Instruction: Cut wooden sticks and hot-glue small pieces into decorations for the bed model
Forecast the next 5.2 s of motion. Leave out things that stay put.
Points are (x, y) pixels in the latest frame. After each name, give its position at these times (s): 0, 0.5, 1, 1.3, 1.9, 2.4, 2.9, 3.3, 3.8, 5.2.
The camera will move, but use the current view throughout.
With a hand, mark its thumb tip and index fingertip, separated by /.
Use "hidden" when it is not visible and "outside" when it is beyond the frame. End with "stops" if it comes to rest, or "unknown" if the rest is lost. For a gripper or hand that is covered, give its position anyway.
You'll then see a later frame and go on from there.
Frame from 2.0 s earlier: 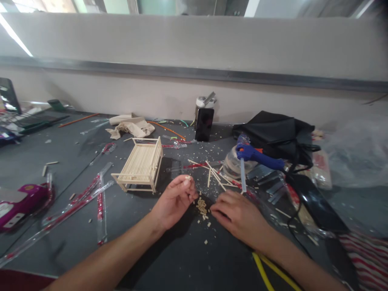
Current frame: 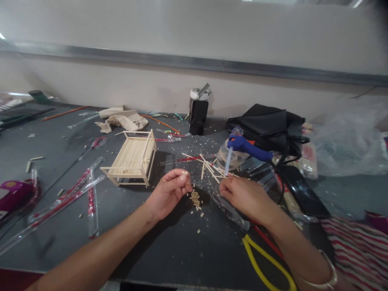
small glued wooden decoration: (185, 173) (185, 173) (191, 179) (192, 182) (193, 183) stops
left hand: (186, 177)/(186, 176) (187, 178)/(186, 176) (192, 183)/(192, 180) (194, 186)/(193, 183) (195, 187)/(194, 184) (195, 188)/(195, 185) (197, 189)/(195, 187) (197, 190)/(196, 187) (196, 189)/(195, 186) (199, 192)/(197, 190)
right hand: (227, 189)/(225, 196) (221, 194)/(218, 198) (203, 189)/(202, 194) (201, 187)/(202, 193) (201, 183)/(201, 191) (201, 183)/(201, 192) (200, 183)/(201, 192) (200, 184)/(200, 192) (200, 183)/(201, 193) (199, 188)/(198, 190)

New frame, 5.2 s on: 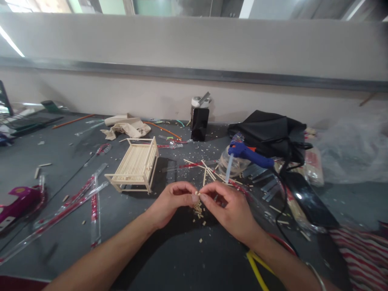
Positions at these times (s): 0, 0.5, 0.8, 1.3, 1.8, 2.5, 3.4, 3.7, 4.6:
small glued wooden decoration: (196, 193) (197, 195) (197, 191) (197, 196) (198, 199) (197, 198) (197, 194) (198, 196) (187, 183)
left hand: (200, 199)/(199, 198) (199, 194)/(197, 196) (200, 197)/(198, 194) (201, 202)/(199, 200) (201, 206)/(199, 202) (201, 205)/(198, 202) (202, 202)/(202, 195) (201, 203)/(200, 199) (189, 187)/(188, 185)

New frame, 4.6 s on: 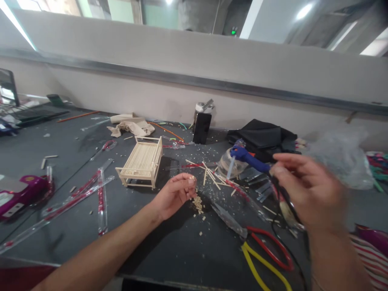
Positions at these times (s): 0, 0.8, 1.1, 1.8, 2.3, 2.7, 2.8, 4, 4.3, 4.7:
blue hot glue gun: (242, 155) (267, 149) (263, 164) (238, 181) (237, 181) stops

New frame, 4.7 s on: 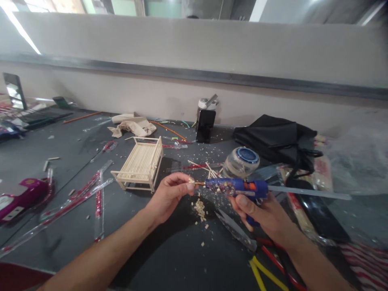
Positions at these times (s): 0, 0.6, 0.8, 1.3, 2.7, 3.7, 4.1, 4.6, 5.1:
blue hot glue gun: (241, 189) (241, 188) (241, 189) (242, 188) (275, 158) (268, 179) stops
small glued wooden decoration: (191, 181) (191, 182) (192, 182) (193, 184) (186, 180) (185, 180) (186, 181) (191, 186) (200, 195)
short wooden stick piece: hidden hidden hidden hidden hidden hidden hidden (207, 222) (219, 198)
left hand: (194, 185)/(192, 182) (194, 186)/(192, 183) (195, 187)/(193, 185) (197, 190)/(194, 187) (190, 187)/(187, 184) (186, 185)/(185, 182) (188, 186)/(187, 183) (193, 190)/(191, 190) (204, 201)/(201, 198)
right hand: (235, 194)/(236, 209) (234, 195)/(238, 211) (234, 196)/(238, 211) (235, 194)/(243, 215) (263, 163)/(273, 162) (272, 205)/(269, 197) (211, 223)/(211, 225) (210, 224)/(209, 228) (219, 199)/(217, 197)

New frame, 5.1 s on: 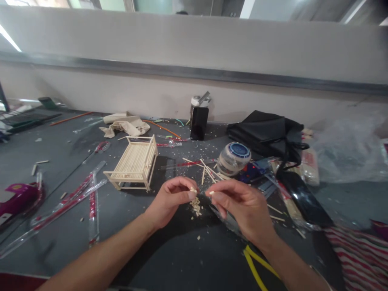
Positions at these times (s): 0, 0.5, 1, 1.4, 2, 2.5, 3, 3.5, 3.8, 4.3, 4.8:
blue hot glue gun: (252, 171) (252, 171) (252, 171) (252, 171) (252, 171) (252, 172) (281, 177) (257, 151) (241, 147) stops
small glued wooden decoration: (193, 191) (199, 196) (197, 193) (200, 198) (198, 198) (196, 193) (196, 194) (195, 194) (195, 194) (194, 192) (194, 191)
short wooden stick piece: (212, 192) (208, 196) (226, 184) (207, 200) (202, 199) (200, 194) (199, 195) (199, 195) (199, 195) (198, 193) (197, 192)
left hand: (197, 196)/(194, 193) (202, 203)/(201, 199) (200, 199)/(197, 196) (203, 205)/(201, 201) (202, 203)/(200, 200) (198, 198)/(196, 196) (198, 199)/(195, 196) (198, 199)/(195, 196) (198, 199)/(195, 195) (197, 197)/(194, 194) (197, 196)/(194, 193)
right hand: (211, 193)/(210, 192) (208, 198)/(208, 198) (230, 182)/(231, 181) (209, 199)/(209, 201) (212, 199)/(210, 192) (264, 175)/(263, 168) (300, 176)/(292, 168) (276, 148)/(267, 142) (255, 145)/(248, 141) (281, 142)/(275, 132) (268, 224)/(275, 200)

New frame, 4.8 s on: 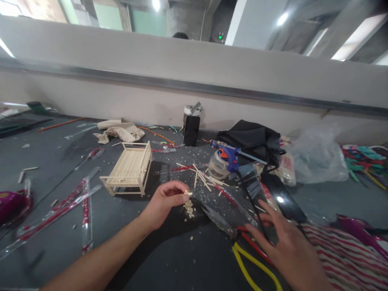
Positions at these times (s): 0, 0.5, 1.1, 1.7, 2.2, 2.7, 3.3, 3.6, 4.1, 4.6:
small glued wooden decoration: (187, 193) (186, 192) (186, 190) (192, 196) (192, 198) (192, 200) (193, 200) (193, 197) (193, 195) (189, 192)
short wooden stick piece: (190, 194) (189, 191) (188, 191) (194, 197) (194, 198) (195, 201) (195, 201) hidden hidden hidden
left hand: (190, 197)/(188, 195) (188, 195)/(186, 193) (189, 194)/(187, 193) (194, 200)/(192, 198) (194, 202)/(192, 200) (196, 204)/(193, 202) (196, 205)/(193, 202) (195, 201)/(193, 199) (194, 199)/(192, 196) (190, 193)/(189, 191)

